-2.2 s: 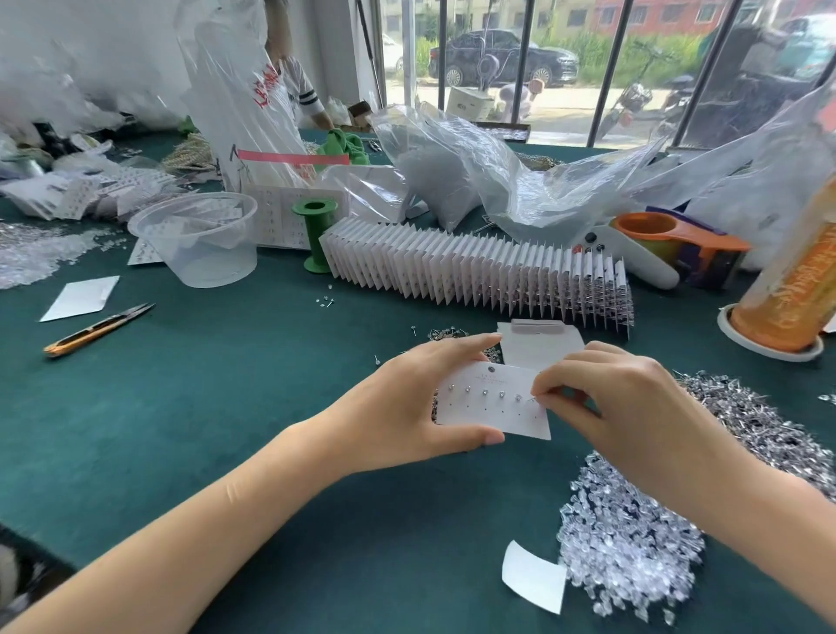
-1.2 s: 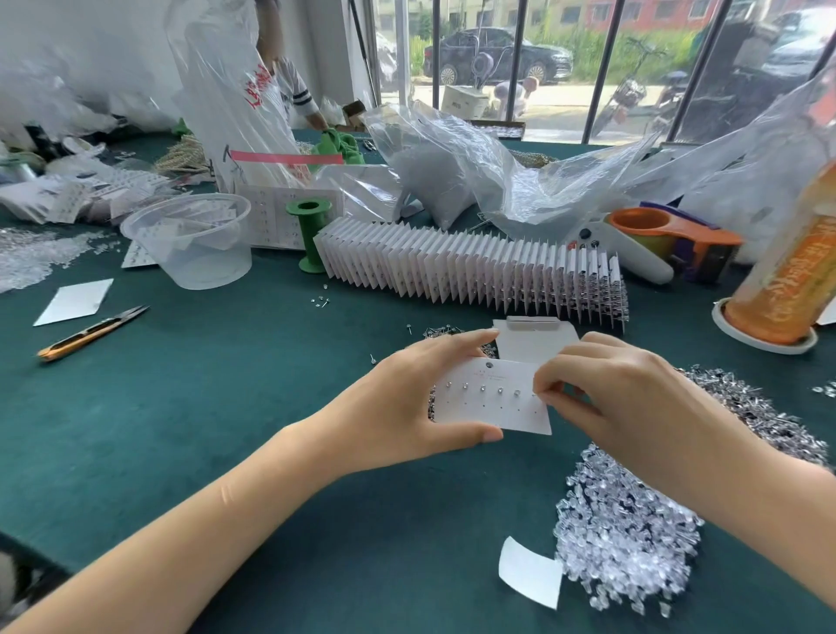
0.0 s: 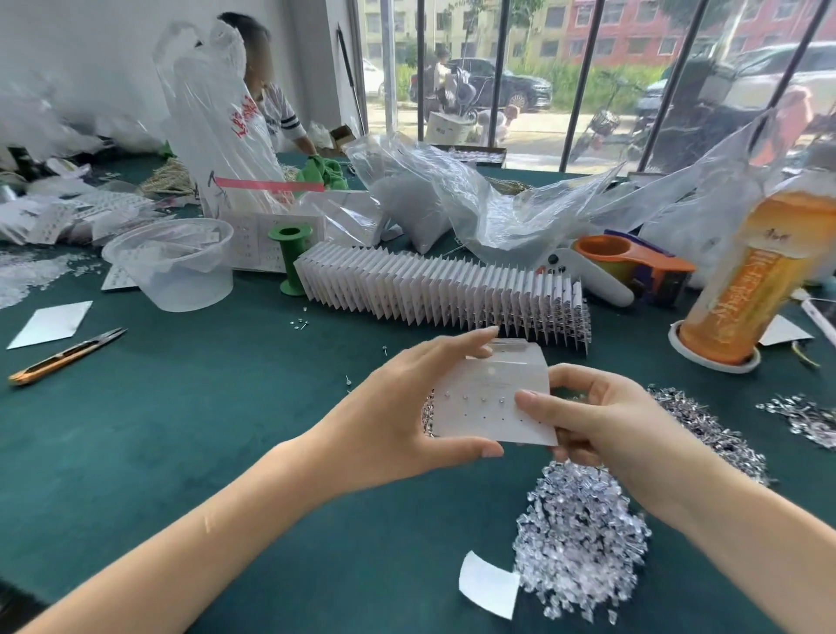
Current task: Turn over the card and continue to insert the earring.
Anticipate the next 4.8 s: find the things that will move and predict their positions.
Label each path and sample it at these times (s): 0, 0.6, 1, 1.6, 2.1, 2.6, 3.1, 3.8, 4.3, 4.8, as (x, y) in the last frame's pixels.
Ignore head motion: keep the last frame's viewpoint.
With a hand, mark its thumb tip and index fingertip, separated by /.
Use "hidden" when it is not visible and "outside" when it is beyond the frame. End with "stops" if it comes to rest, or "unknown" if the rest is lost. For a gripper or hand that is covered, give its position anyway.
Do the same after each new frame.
white earring display card: (491, 400) (605, 406) (598, 415) (531, 503) (524, 516) (525, 518) (526, 510) (520, 520) (521, 527) (602, 417)
left hand: (504, 450)/(499, 321) (535, 488)/(529, 482) (531, 490)/(537, 485) (533, 428)/(536, 420) (560, 494)/(573, 479) (561, 498)/(575, 487) (560, 485)/(579, 468) (560, 496)/(580, 478) (556, 506)/(577, 490) (507, 388)/(509, 380)
right hand: (515, 404)/(509, 401) (633, 410)/(642, 423) (625, 424)/(628, 428) (598, 487)/(569, 500) (566, 499)/(562, 504) (577, 493)/(567, 502) (574, 494)/(559, 498) (566, 495)/(558, 505) (564, 504)/(550, 511) (638, 437)/(649, 419)

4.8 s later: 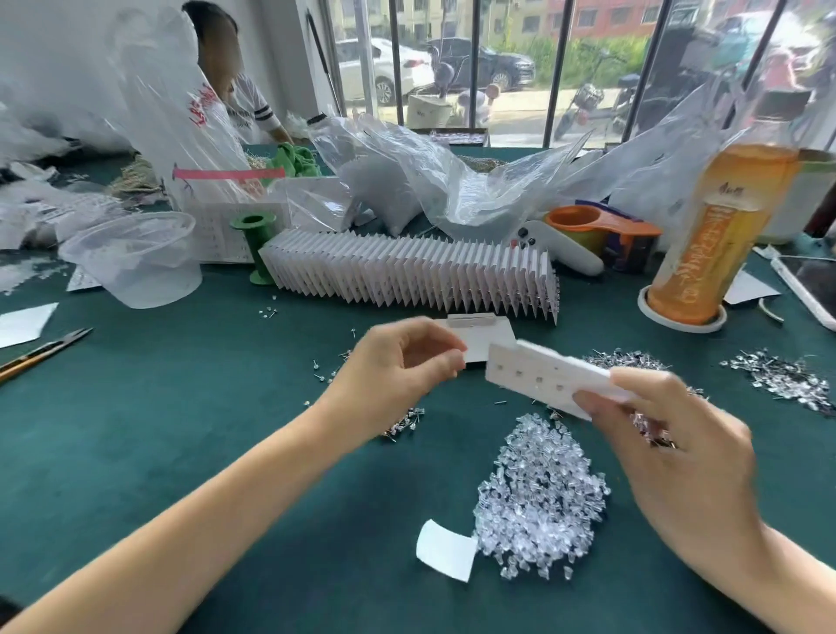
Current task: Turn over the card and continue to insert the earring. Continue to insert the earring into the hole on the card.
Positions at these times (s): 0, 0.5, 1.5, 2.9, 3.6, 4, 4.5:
white earring display card: (551, 379) (561, 365) (471, 479) (467, 485) (464, 494) (467, 500) (527, 385)
left hand: (466, 360)/(467, 351) (494, 462)/(505, 458) (520, 448)/(536, 440) (524, 467)/(540, 446) (525, 479)/(542, 462) (518, 492)/(540, 473) (523, 442)/(535, 330)
right hand: (586, 397)/(596, 377) (590, 383)/(596, 362) (517, 465)/(514, 465) (521, 463)/(509, 471) (526, 460)/(507, 474) (524, 469)/(509, 489) (560, 383)/(559, 370)

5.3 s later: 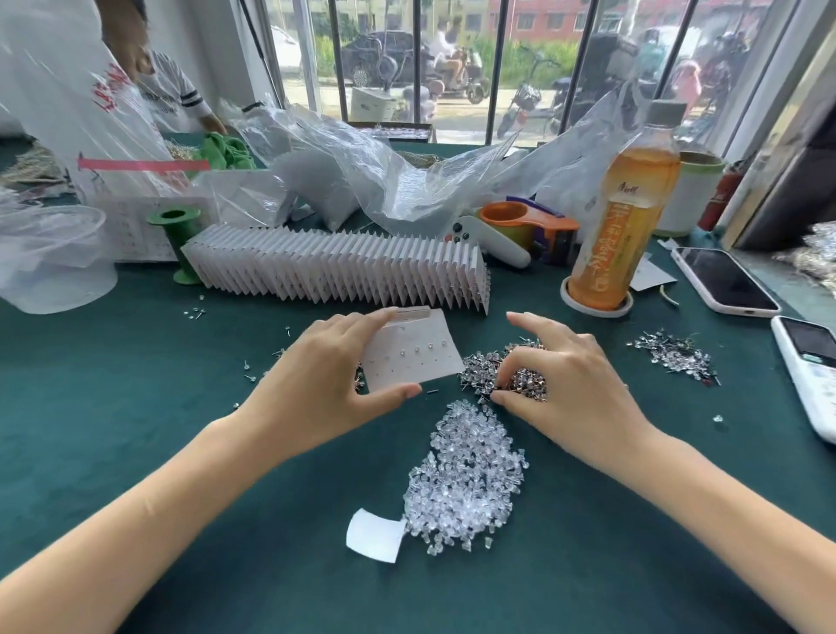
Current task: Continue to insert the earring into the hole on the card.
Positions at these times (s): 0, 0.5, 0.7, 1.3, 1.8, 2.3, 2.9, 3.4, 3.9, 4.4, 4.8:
white earring display card: (411, 353) (420, 368) (420, 371) (447, 410) (443, 408) (448, 398) (411, 363) (424, 377) (443, 398) (442, 385) (429, 348)
small silver stud earring: (445, 342) (452, 361) (451, 363) hidden hidden (483, 394) (440, 355) (455, 367) (457, 354) (458, 340) (460, 327)
small silver stud earring: hidden hidden hidden (428, 401) (426, 411) (412, 415) (382, 381) (392, 394) (412, 416) (410, 407) (396, 377)
small silver stud earring: hidden hidden hidden hidden hidden hidden hidden (487, 352) (439, 403) (427, 404) (412, 370)
left hand: (422, 392)/(408, 305) (428, 408)/(409, 320) (429, 412)/(409, 323) (468, 453)/(453, 328) (460, 448)/(446, 349) (461, 440)/(438, 342) (426, 397)/(390, 327) (437, 412)/(409, 328) (463, 441)/(443, 326) (460, 428)/(435, 315) (453, 390)/(407, 288)
right hand: (492, 402)/(502, 394) (493, 401)/(497, 398) (492, 403)/(494, 400) (431, 406)/(438, 404) (429, 418)/(438, 413) (460, 358)/(465, 345) (481, 407)/(487, 399) (489, 364)/(487, 358) (445, 413)/(455, 408) (443, 405)/(432, 385) (429, 414)/(444, 409)

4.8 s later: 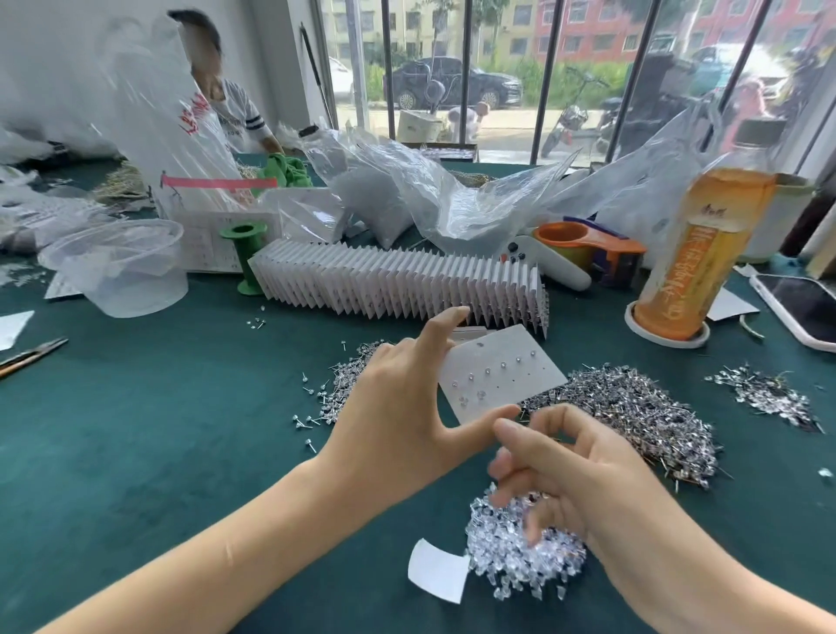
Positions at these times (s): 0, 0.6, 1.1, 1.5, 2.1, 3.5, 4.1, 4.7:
white earring display card: (499, 373) (530, 396) (537, 397) (577, 357) (602, 361) (589, 365) (588, 369) (512, 553)
small silver stud earring: (533, 353) (567, 379) (573, 374) (604, 365) (645, 353) (627, 354) (624, 358) hidden
small silver stud earring: (464, 401) (490, 432) hidden hidden hidden hidden hidden hidden
left hand: (525, 420)/(476, 310) (533, 440)/(501, 330) (534, 453)/(512, 338) (541, 448)/(500, 318) (496, 474)/(502, 464) (482, 475)/(498, 466) (467, 457)/(482, 457) (509, 458)/(514, 455)
right hand: (507, 445)/(513, 439) (506, 420)/(491, 405) (507, 434)/(501, 395) (545, 402)/(548, 362) (564, 399)/(573, 360) (549, 403)/(574, 368) (548, 403)/(567, 365) (528, 470)/(516, 485)

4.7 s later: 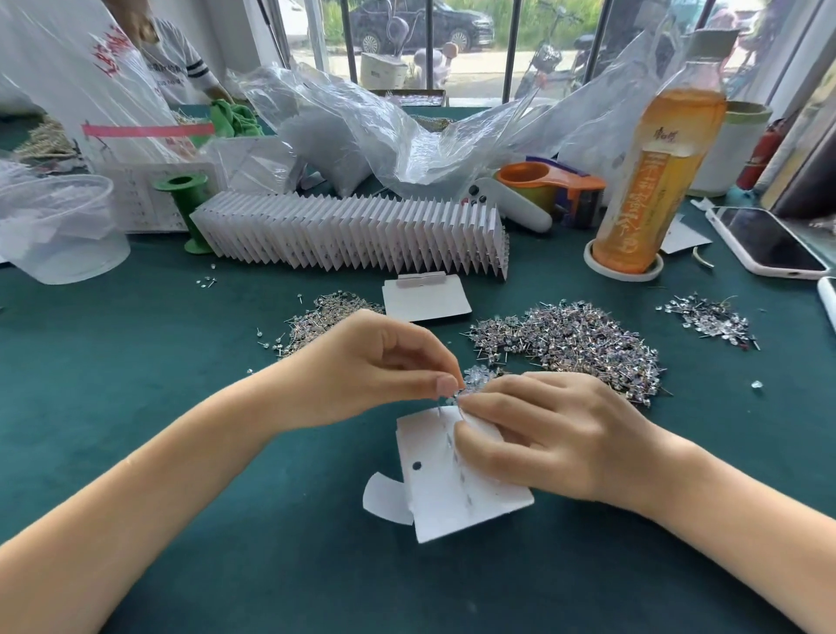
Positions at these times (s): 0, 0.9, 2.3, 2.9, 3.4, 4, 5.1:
white earring display card: (460, 476) (445, 481) (443, 470) (529, 304) (492, 353) (448, 434) (446, 441)
left hand: (455, 389)/(462, 387) (459, 407)/(462, 413) (469, 405)/(463, 406) (448, 409)/(444, 402) (420, 333)/(422, 332) (461, 387)/(460, 385) (461, 392)/(465, 389)
right hand: (477, 401)/(462, 414) (472, 408)/(454, 425) (469, 397)/(453, 409) (504, 339)/(510, 306) (487, 363)/(493, 352) (471, 389)/(477, 414) (473, 381)/(482, 413)

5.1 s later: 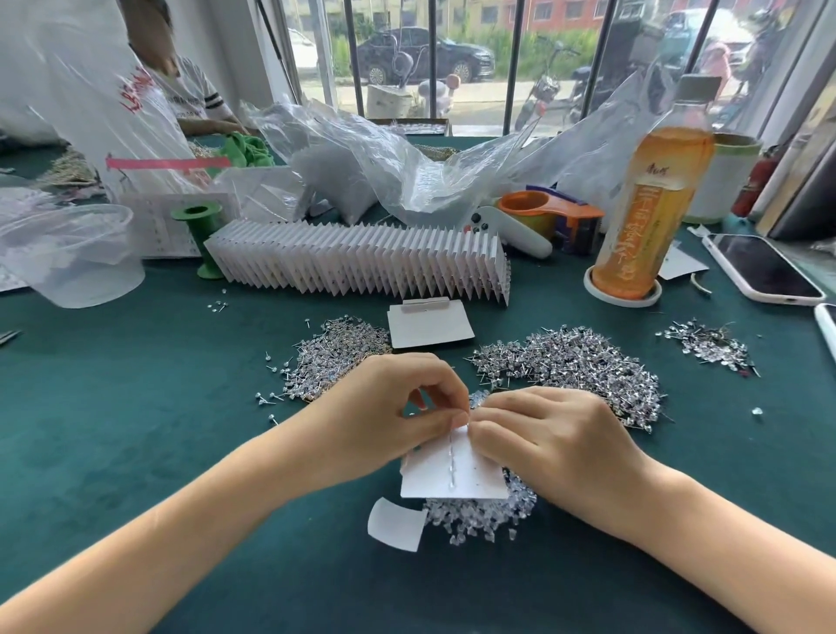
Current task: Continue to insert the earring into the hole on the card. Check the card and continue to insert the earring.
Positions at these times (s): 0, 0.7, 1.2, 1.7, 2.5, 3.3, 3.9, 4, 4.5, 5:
white earring display card: (452, 467) (463, 465) (469, 449) (472, 459) (489, 342) (438, 335) (442, 348) (443, 348) (445, 351) (448, 358)
small silver stud earring: hidden hidden hidden hidden hidden (468, 325) (474, 339) (476, 338) (478, 342) (479, 348)
small silver stud earring: hidden hidden hidden hidden hidden (401, 358) (406, 369) (407, 368) (409, 371) (410, 375)
small silver stud earring: hidden hidden hidden hidden hidden (416, 353) (422, 364) (423, 364) (423, 367) (426, 373)
left hand: (466, 418)/(470, 415) (475, 422)/(477, 419) (478, 409)/(483, 408) (479, 414)/(481, 413) (442, 330)/(443, 317) (450, 380)/(424, 291) (450, 388)/(430, 294) (452, 387)/(433, 296) (453, 390)/(439, 300) (455, 392)/(444, 302)
right hand: (477, 407)/(487, 439) (479, 408)/(491, 441) (480, 403)/(495, 428) (473, 407)/(492, 435) (481, 369)/(479, 356) (508, 380)/(512, 381) (476, 371)/(496, 385) (479, 370)/(492, 381) (486, 381)/(496, 387) (517, 368)/(524, 377)

